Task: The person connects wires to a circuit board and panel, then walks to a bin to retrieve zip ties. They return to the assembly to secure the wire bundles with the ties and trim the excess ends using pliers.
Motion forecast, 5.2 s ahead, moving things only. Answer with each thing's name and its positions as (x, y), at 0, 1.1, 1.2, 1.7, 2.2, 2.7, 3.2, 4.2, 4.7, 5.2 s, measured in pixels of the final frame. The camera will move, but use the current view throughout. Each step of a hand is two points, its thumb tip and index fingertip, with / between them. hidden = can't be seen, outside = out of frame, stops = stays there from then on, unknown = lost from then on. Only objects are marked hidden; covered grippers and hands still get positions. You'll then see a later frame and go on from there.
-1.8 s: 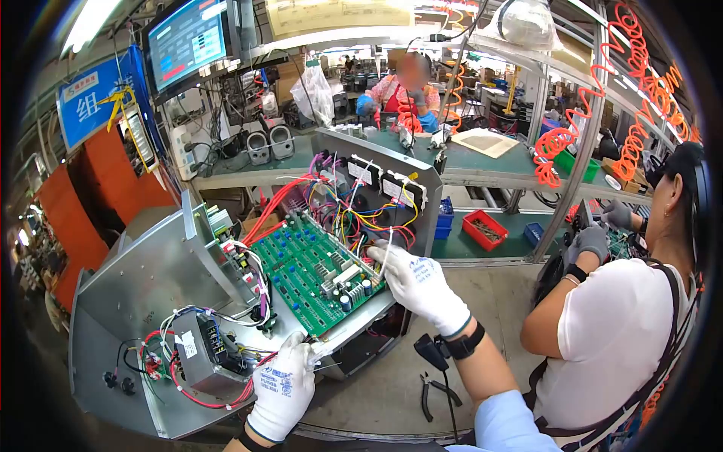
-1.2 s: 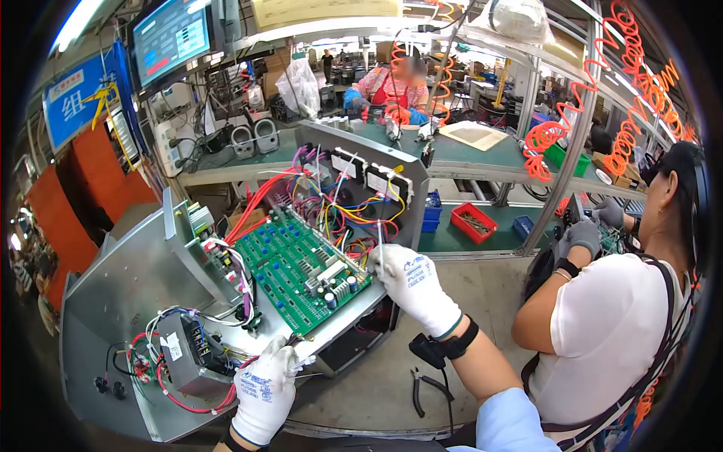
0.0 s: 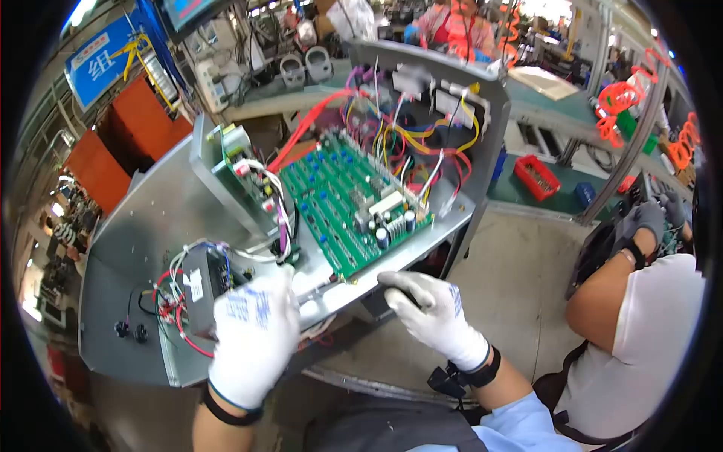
bunch of white zip ties: (310, 294) (328, 258) (332, 258) (341, 261) (339, 277) (344, 285) (344, 291) (356, 341) stops
left hand: (283, 301)/(290, 272) (321, 273)/(313, 259) (321, 276)/(312, 267) (327, 276)/(322, 265) (339, 297)/(333, 296) (335, 302)/(327, 297) (340, 305)/(328, 296) (328, 334)/(335, 305) (333, 341)/(341, 311) (334, 343)/(338, 312)
right hand: (393, 299)/(386, 278) (375, 286)/(390, 293) (374, 287)/(388, 295) (362, 290)/(376, 294) (363, 304)/(359, 288) (359, 305)/(358, 291) (355, 321)/(351, 306) (436, 291)/(417, 277) (442, 179)/(442, 162) (448, 143)/(437, 132)

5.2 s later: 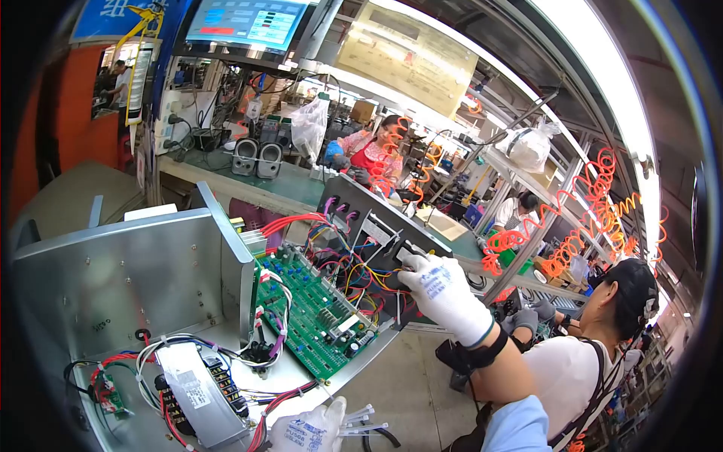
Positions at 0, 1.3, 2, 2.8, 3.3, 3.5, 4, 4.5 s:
right hand: (415, 287)/(408, 279) (402, 303)/(395, 300) (418, 288)/(404, 285) (419, 279)/(402, 282) (412, 315)/(413, 297) (343, 298)/(340, 277) (365, 298)/(370, 294) (364, 318)/(348, 289)

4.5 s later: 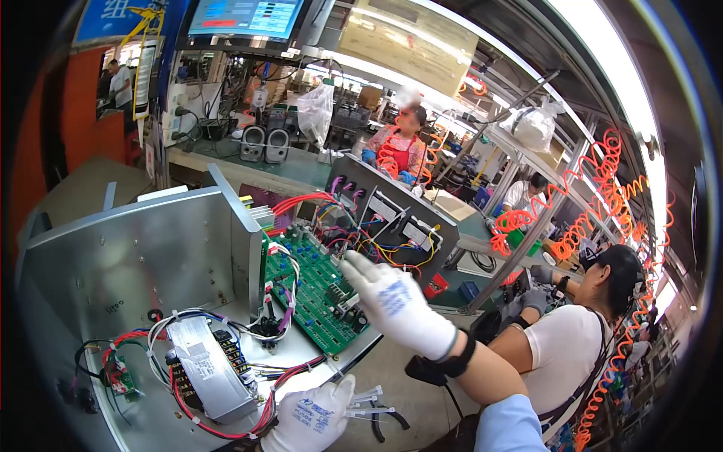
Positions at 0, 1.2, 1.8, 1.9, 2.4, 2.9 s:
bunch of white zip ties: (366, 403) (358, 400) (383, 422) (367, 434) (349, 223) (423, 228)
black-handled cutting pliers: (384, 418) (384, 418) (389, 406) (399, 399) (486, 305) (454, 253)
left hand: (339, 410)/(354, 379) (338, 397)/(351, 374) (364, 418)/(371, 397) (348, 433)/(354, 408) (329, 223)/(329, 217) (396, 221)/(404, 230)
right hand: (371, 292)/(354, 262) (431, 353)/(427, 352) (379, 413)/(390, 405) (393, 395)/(392, 392) (463, 324)/(466, 297) (438, 289)/(443, 255)

